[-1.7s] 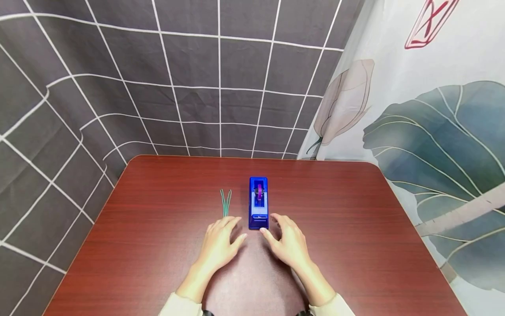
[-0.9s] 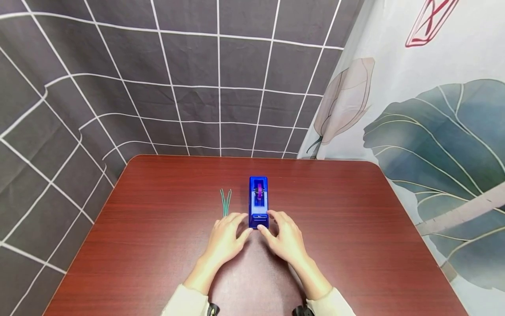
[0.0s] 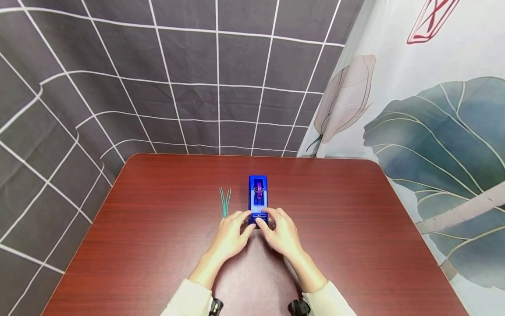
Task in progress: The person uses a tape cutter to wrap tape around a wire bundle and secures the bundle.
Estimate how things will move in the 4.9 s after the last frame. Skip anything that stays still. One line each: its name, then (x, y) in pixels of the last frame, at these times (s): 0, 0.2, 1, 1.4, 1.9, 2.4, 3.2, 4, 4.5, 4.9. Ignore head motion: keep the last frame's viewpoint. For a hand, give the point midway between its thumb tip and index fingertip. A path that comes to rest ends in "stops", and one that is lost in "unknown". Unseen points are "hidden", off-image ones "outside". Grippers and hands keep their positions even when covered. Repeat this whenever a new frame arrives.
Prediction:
right hand: (263, 217) (264, 216) (262, 213) (262, 212) (260, 212) (260, 208) (261, 214) (260, 222) (260, 228) (260, 232)

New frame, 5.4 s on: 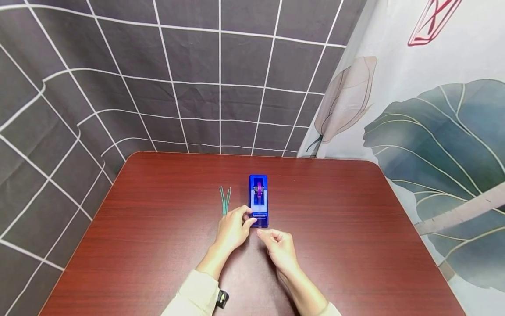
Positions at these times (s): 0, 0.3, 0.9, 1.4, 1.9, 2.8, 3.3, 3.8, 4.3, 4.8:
left hand: (257, 217) (257, 217) (257, 217) (256, 217) (234, 215) (224, 227) (223, 225) (222, 225) stops
right hand: (260, 237) (260, 239) (259, 245) stops

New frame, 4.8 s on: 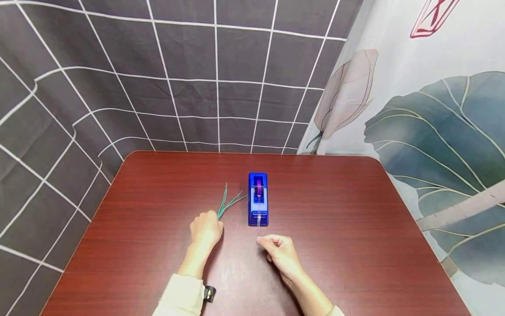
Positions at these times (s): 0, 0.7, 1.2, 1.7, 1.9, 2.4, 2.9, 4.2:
green wire bundle: (224, 208) (222, 207) (224, 207) (222, 206) (220, 205) (217, 206) (218, 211) (221, 221)
left hand: (218, 226) (215, 224) (215, 221) (213, 218) (211, 217) (207, 216) (206, 222) (207, 232)
right hand: (260, 244) (259, 243) (259, 243) (258, 244) (258, 244) (258, 241) (265, 234) (270, 224)

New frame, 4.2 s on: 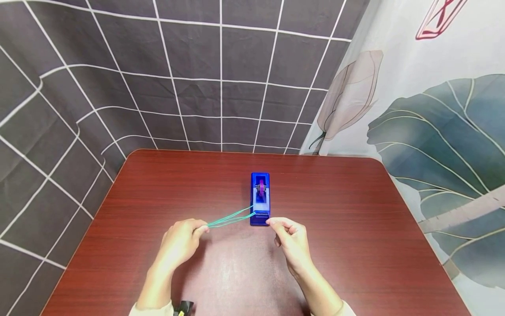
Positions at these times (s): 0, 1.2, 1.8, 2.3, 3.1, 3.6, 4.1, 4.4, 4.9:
green wire bundle: (224, 220) (254, 225) (271, 222) (277, 222) (277, 225) (277, 226) stops
left hand: (209, 231) (240, 233) (255, 230) (262, 229) (263, 230) (263, 233) stops
right hand: (272, 224) (269, 225) (268, 227) (265, 229) (263, 233) (263, 235) stops

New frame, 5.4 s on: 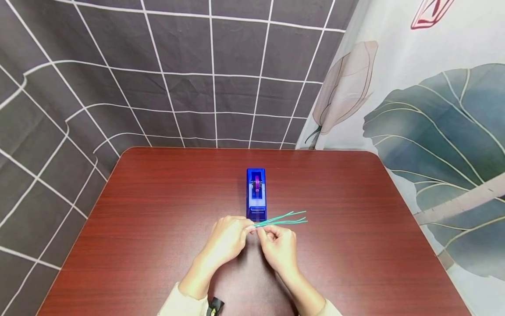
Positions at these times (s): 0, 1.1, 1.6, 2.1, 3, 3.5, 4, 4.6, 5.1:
green wire bundle: (269, 222) (269, 221) (262, 222) (260, 222) (262, 224) (258, 224) (259, 223) stops
right hand: (260, 232) (257, 231) (267, 223) (266, 223) (269, 227) (267, 227) (268, 226) (266, 223) (265, 222)

